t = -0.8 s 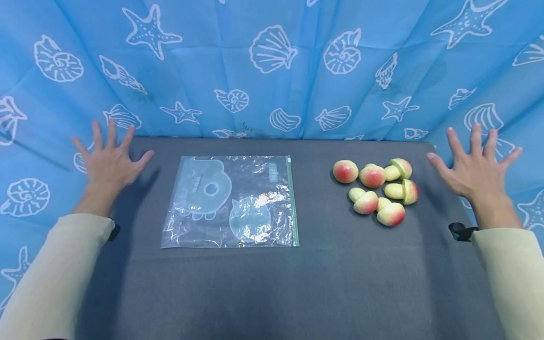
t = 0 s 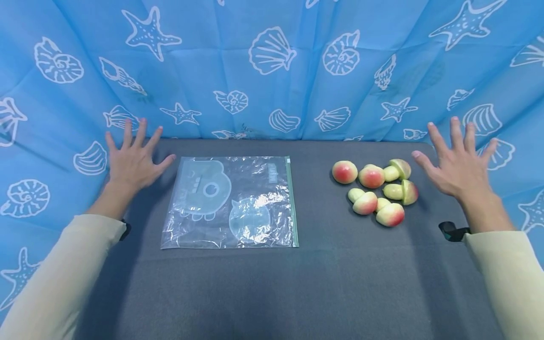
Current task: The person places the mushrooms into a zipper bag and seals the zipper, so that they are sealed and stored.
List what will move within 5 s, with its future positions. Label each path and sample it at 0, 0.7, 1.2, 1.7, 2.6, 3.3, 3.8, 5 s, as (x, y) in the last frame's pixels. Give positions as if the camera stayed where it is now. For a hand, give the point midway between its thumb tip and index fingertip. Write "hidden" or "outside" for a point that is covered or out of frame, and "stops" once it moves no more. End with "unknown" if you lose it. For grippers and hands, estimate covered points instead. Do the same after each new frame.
left hand: (172, 141) (194, 149) (211, 155) (229, 162) (262, 182) (276, 191) (285, 198) (294, 193)
right hand: (429, 138) (405, 144) (382, 153) (366, 160) (335, 176) (315, 195) (310, 201) (301, 209)

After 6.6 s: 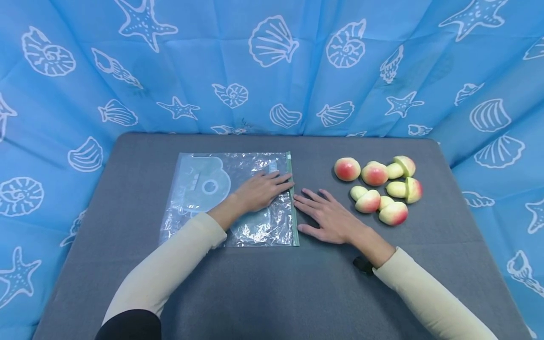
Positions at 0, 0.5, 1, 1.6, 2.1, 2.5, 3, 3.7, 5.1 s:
left hand: (293, 189) (292, 191) (295, 195) (295, 195) (290, 192) (290, 195) (289, 193) (288, 191) (276, 204)

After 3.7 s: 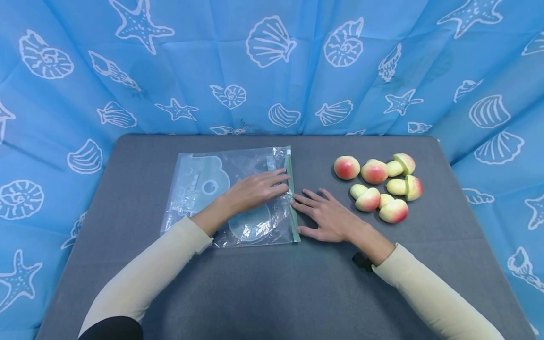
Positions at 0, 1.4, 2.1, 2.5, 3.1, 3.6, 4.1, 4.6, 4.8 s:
left hand: (288, 191) (276, 204) (270, 206) (270, 209) (269, 208) (270, 205) (272, 202) stops

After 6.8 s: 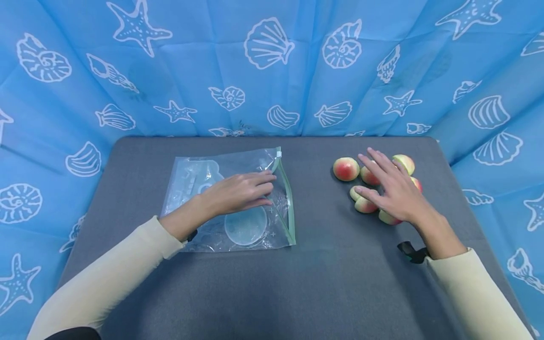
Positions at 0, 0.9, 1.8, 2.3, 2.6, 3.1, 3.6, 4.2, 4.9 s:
yellow toy mushroom with red cap: (414, 185) (414, 185) (414, 185) (414, 185) (404, 189) (404, 189) (404, 191) (403, 191) (412, 181)
right hand: (363, 173) (407, 165) (421, 178) (419, 185) (417, 186) (416, 187) (417, 187) (418, 187) (428, 179)

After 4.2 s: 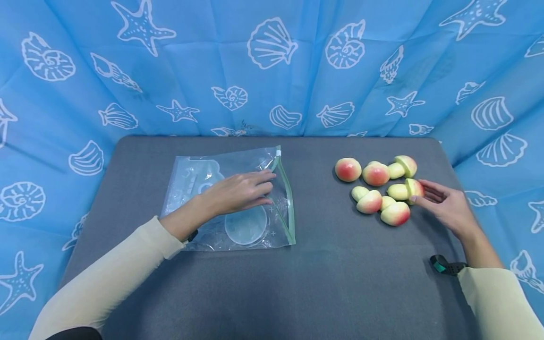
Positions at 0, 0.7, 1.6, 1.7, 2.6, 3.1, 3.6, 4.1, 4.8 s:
yellow toy mushroom with red cap: (406, 192) (416, 181) (381, 172) (376, 172) (341, 179) (327, 184) (311, 192) (294, 197) (280, 196)
right hand: (421, 188) (431, 180) (393, 173) (389, 173) (354, 178) (339, 183) (322, 190) (303, 196) (288, 195)

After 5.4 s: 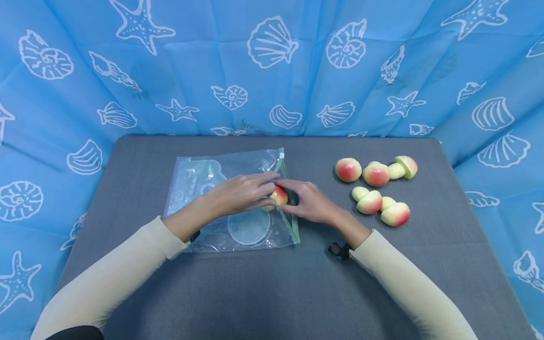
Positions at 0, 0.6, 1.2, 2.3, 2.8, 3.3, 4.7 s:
right hand: (282, 194) (283, 193) (282, 191) (360, 177) (395, 160) (409, 157) (412, 163)

